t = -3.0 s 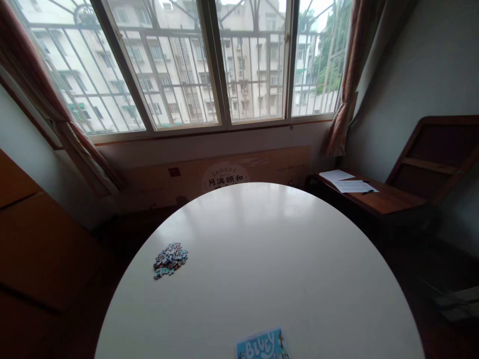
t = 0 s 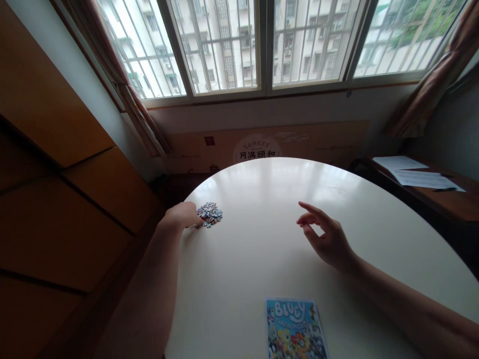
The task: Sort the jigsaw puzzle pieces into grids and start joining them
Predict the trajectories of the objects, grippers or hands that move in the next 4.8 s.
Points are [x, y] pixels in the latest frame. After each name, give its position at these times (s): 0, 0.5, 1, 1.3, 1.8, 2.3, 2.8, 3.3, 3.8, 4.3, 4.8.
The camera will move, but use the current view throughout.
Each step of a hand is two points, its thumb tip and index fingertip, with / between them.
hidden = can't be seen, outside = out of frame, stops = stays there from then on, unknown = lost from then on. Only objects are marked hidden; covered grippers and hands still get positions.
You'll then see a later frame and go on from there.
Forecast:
pile of jigsaw pieces: [210, 214] [210, 214] [210, 214] [210, 214] [210, 214] [210, 214] [211, 217] [226, 220] [285, 252] [283, 257] [290, 262]
pale blue jigsaw piece: hidden hidden hidden [253, 220] [251, 215] [249, 210] [247, 206] [251, 216] [309, 242] [308, 254] [311, 234]
left hand: [201, 225]/[194, 224] [197, 225]/[192, 224] [201, 216]/[195, 219] [250, 215]/[247, 219] [255, 219]/[257, 223] [250, 211]/[251, 212] [216, 203]/[217, 199] [232, 220]/[232, 207] [293, 252]/[291, 231] [285, 230]/[293, 223] [297, 249]/[301, 232]
right hand: [307, 224]/[300, 205] [306, 226]/[296, 208] [306, 225]/[294, 210] [298, 229]/[285, 229] [295, 235]/[283, 236] [293, 236]/[280, 235] [284, 237]/[271, 224] [259, 230]/[249, 220] [312, 244]/[307, 247] [311, 262]/[303, 259] [318, 238]/[312, 241]

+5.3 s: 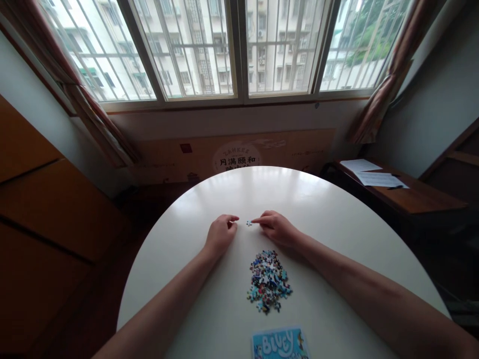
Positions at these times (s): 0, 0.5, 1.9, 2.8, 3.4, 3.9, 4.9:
pale blue jigsaw piece: [249, 222] hidden [228, 219] stops
blue-purple jigsaw piece: hidden hidden hidden [256, 232] [255, 231] [252, 225] [236, 213]
left hand: [234, 224]/[239, 221] [238, 220]/[242, 218] [245, 241]/[236, 250] [227, 220]/[228, 213] [227, 219]/[230, 210] [236, 226]/[233, 214] [232, 222]/[233, 213]
right hand: [263, 225]/[251, 223] [271, 221]/[261, 222] [259, 263]/[253, 263] [259, 232]/[257, 231] [263, 229]/[258, 233] [263, 225]/[252, 225] [243, 217]/[236, 216]

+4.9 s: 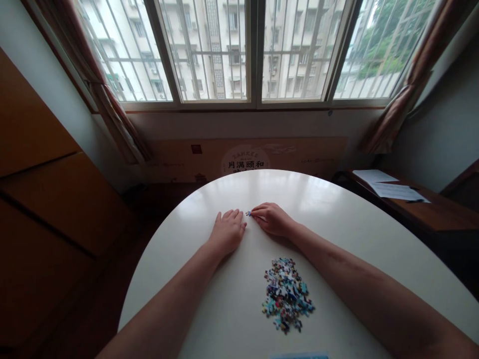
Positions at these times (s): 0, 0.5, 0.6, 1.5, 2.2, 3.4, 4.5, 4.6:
gray-blue jigsaw piece: hidden hidden hidden hidden hidden [249, 240] [230, 212] [231, 212]
left hand: [244, 223]/[244, 214] [240, 223]/[240, 213] [239, 223]/[240, 213] [239, 220]/[239, 212] [248, 223]/[244, 229] [241, 239]/[248, 241] [220, 219]/[231, 215] [220, 220]/[232, 215]
right hand: [256, 218]/[248, 217] [253, 220]/[246, 218] [253, 220]/[246, 218] [246, 221]/[240, 213] [255, 214]/[255, 216] [270, 224]/[279, 228] stops

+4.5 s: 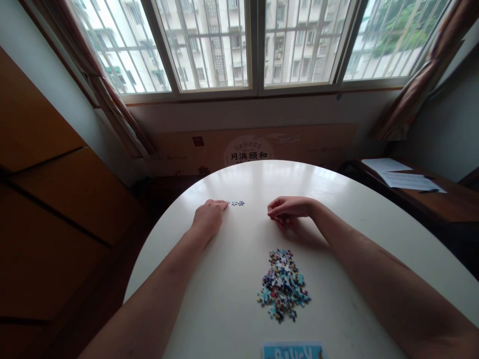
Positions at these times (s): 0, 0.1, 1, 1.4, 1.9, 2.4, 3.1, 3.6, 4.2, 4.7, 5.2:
light-colored jigsaw piece: hidden hidden hidden hidden hidden hidden [265, 223] [268, 219] [266, 208] [251, 206] [247, 203]
teal jigsaw piece: hidden hidden hidden hidden hidden hidden hidden [267, 225] [259, 233] [267, 239] hidden
left hand: [218, 211]/[230, 207] [218, 212]/[230, 207] [218, 210]/[229, 207] [216, 208]/[227, 201] [237, 212]/[235, 214] [242, 225]/[231, 231] [251, 230]/[260, 224] [252, 232]/[265, 224] [244, 231]/[260, 236] [249, 238]/[267, 238] [253, 239]/[265, 241]
right hand: [268, 217]/[275, 219] [268, 217]/[275, 219] [274, 234]/[273, 230] [272, 259]/[275, 244] [276, 257]/[282, 243] [278, 250]/[279, 241] [270, 228]/[264, 222] [270, 220]/[269, 218] [270, 209]/[266, 209] [254, 208]/[249, 210] [252, 207]/[245, 207]

